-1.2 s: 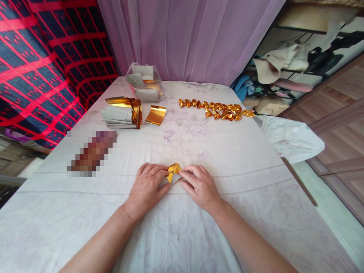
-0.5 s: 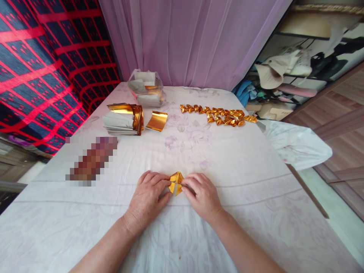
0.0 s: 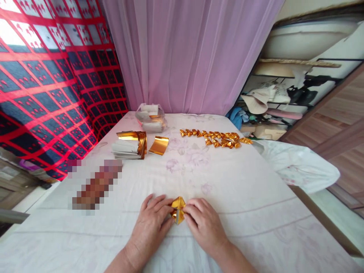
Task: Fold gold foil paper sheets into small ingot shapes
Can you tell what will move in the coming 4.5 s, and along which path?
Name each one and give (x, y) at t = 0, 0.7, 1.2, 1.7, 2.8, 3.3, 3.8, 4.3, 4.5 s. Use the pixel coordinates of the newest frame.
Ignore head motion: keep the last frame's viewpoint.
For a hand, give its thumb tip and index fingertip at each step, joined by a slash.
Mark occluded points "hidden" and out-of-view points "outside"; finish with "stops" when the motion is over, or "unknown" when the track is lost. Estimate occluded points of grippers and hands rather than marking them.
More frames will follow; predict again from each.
left hand: (171, 218)/(175, 213) (172, 216)/(176, 213) (174, 217)/(176, 213) (169, 208)/(172, 211) (172, 208)/(169, 209) (172, 205)/(168, 208) (172, 205)/(167, 209) (171, 203)/(170, 205) (171, 202)/(171, 204)
right hand: (187, 212)/(183, 213) (187, 213)/(183, 216) (188, 220)/(182, 216) (186, 219)/(182, 218) (188, 207)/(186, 211) (188, 205)/(191, 213) (188, 205)/(191, 212) (190, 204)/(186, 205) (190, 204)/(185, 206)

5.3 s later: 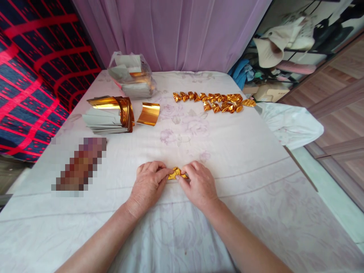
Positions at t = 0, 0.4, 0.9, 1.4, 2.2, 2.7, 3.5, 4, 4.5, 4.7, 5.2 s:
folded gold foil paper: (177, 174) (175, 174) (177, 176) (179, 176) (179, 177) (178, 177) (178, 155) (183, 139) (180, 141) stops
left hand: (167, 174)/(174, 172) (166, 176)/(176, 168) (166, 176)/(175, 169) (171, 179)/(176, 176) (174, 178)/(176, 177) (171, 178)/(171, 176) (169, 157)/(172, 154) (175, 142)/(175, 141) (172, 143)/(173, 143) (171, 143)/(171, 143) (170, 142)/(169, 146)
right hand: (180, 174)/(183, 176) (183, 175)/(176, 167) (186, 182)/(180, 172) (185, 181)/(179, 171) (189, 190)/(184, 185) (187, 183)/(185, 181) (189, 155)/(183, 157) (192, 139)/(186, 139) (189, 140)/(183, 140) (188, 140)/(181, 140) (188, 139)/(183, 142)

